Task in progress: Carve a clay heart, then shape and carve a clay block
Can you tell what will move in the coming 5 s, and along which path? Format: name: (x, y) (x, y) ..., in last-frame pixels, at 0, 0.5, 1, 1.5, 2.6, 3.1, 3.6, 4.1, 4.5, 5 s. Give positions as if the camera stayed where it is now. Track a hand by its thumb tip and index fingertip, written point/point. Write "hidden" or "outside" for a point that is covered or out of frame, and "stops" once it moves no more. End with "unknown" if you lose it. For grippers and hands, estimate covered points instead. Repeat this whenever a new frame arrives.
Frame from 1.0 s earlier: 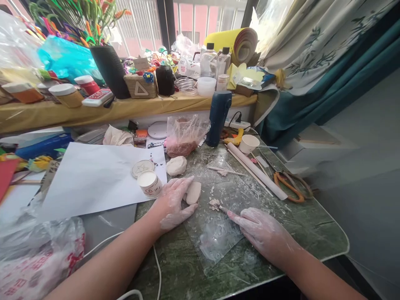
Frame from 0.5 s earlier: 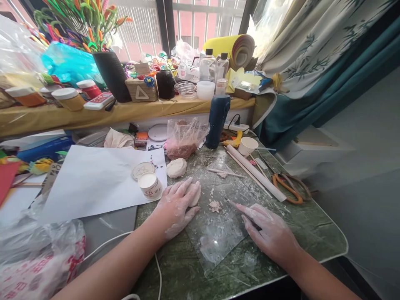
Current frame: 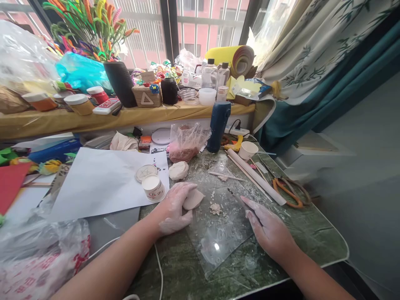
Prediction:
thin metal carving knife: (246, 205) (247, 200) (219, 198) (218, 199) (220, 204) (218, 205) (216, 207) (219, 197) (217, 196) (214, 196)
right hand: (249, 214)/(240, 199) (250, 208)/(241, 197) (222, 202)/(214, 195) (221, 204)/(212, 197) (221, 207)/(210, 202) (220, 208)/(210, 204) (218, 208)/(209, 205) (219, 202)/(210, 197) (217, 202)/(209, 197) (215, 201)/(207, 198)

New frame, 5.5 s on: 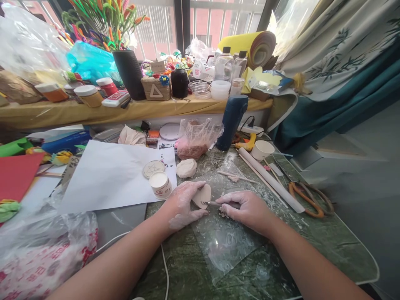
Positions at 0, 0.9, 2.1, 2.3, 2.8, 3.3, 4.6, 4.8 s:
thin metal carving knife: (223, 203) (218, 197) (221, 194) (220, 194) (214, 196) (216, 198) (246, 217) (243, 219)
right hand: (224, 206)/(215, 203) (222, 202)/(213, 198) (223, 199)/(215, 195) (221, 198)/(212, 194) (220, 198)/(212, 195) (222, 199)/(213, 197) (255, 228)/(240, 216) (252, 229)/(236, 218)

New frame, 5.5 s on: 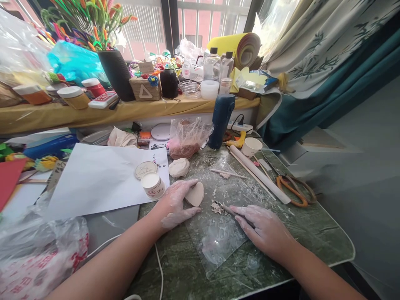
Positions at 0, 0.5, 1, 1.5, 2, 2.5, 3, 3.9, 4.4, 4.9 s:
thin metal carving knife: (233, 213) (240, 214) (242, 215) (227, 196) (218, 192) (221, 193) (217, 197) (225, 200) (231, 184) (244, 178)
left hand: (198, 210)/(198, 182) (198, 210)/(198, 182) (198, 212)/(198, 183) (198, 211)/(198, 183) (198, 212)/(198, 182) (198, 212)/(199, 182) (198, 212)/(199, 182) (198, 211)/(199, 183) (199, 212)/(200, 185) (208, 217)/(214, 189)
right hand: (239, 218)/(229, 210) (246, 220)/(231, 207) (245, 222)/(232, 208) (233, 203)/(224, 196) (223, 196)/(213, 190) (223, 196)/(213, 190) (222, 201)/(211, 195) (227, 205)/(216, 199) (236, 190)/(227, 184) (250, 184)/(242, 177)

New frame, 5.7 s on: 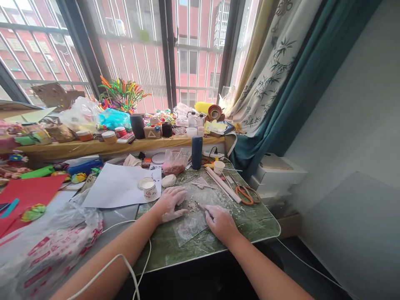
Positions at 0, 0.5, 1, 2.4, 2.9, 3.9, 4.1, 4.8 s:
pale clay heart: hidden hidden hidden (180, 193) (180, 194) (114, 183) (129, 190) (132, 198)
thin metal carving knife: (205, 210) (212, 204) (217, 202) (201, 199) (210, 193) (212, 189) (212, 190) (207, 190)
left hand: (188, 214)/(190, 194) (198, 210)/(196, 190) (197, 199)/(196, 191) (181, 202)/(184, 196) (182, 200)/(181, 189) (122, 186)/(121, 182) (130, 197)/(134, 188) (187, 197)/(186, 186)
right hand: (208, 214)/(202, 207) (213, 208)/(209, 203) (214, 206)/(209, 202) (202, 207)/(197, 203) (209, 200)/(204, 198) (217, 196)/(213, 195) (217, 196)/(213, 195) (212, 199)/(211, 194)

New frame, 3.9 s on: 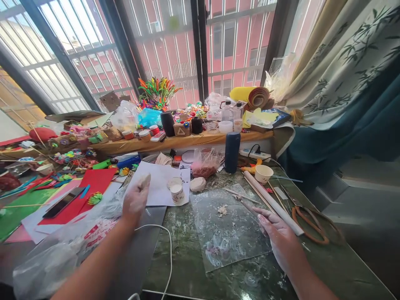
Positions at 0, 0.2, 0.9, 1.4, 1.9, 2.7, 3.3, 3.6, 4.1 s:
pale clay heart: (144, 181) (158, 188) (161, 196) stops
thin metal carving knife: (254, 209) (253, 210) (246, 209) (240, 199) stops
left hand: (151, 185)/(151, 180) (159, 195)/(162, 186) (217, 212)/(217, 195) (209, 187)/(215, 189) (209, 188)/(215, 191) (204, 187)/(214, 187) (200, 186)/(212, 186) (202, 186)/(203, 191) (202, 186)/(205, 192)
right hand: (260, 215)/(252, 210) (260, 216)/(253, 210) (253, 217)/(250, 208) (224, 218)/(228, 202) (217, 207)/(224, 211) (194, 203)/(198, 204) (211, 193)/(213, 186) (234, 210)/(240, 219) (220, 205)/(229, 211)

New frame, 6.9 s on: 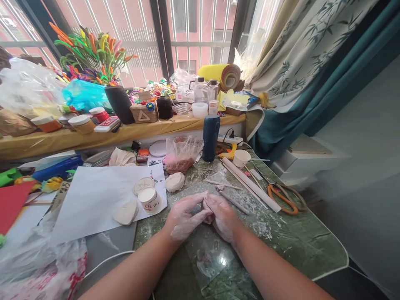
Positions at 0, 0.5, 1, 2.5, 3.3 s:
left hand: (209, 211)/(210, 194) (208, 208)/(215, 195) (193, 189)/(195, 190) (198, 193)/(201, 199) (200, 196)/(201, 200)
right hand: (206, 195)/(209, 213) (207, 195)/(205, 211) (225, 186)/(220, 195) (211, 207)/(204, 197) (221, 202)/(214, 200)

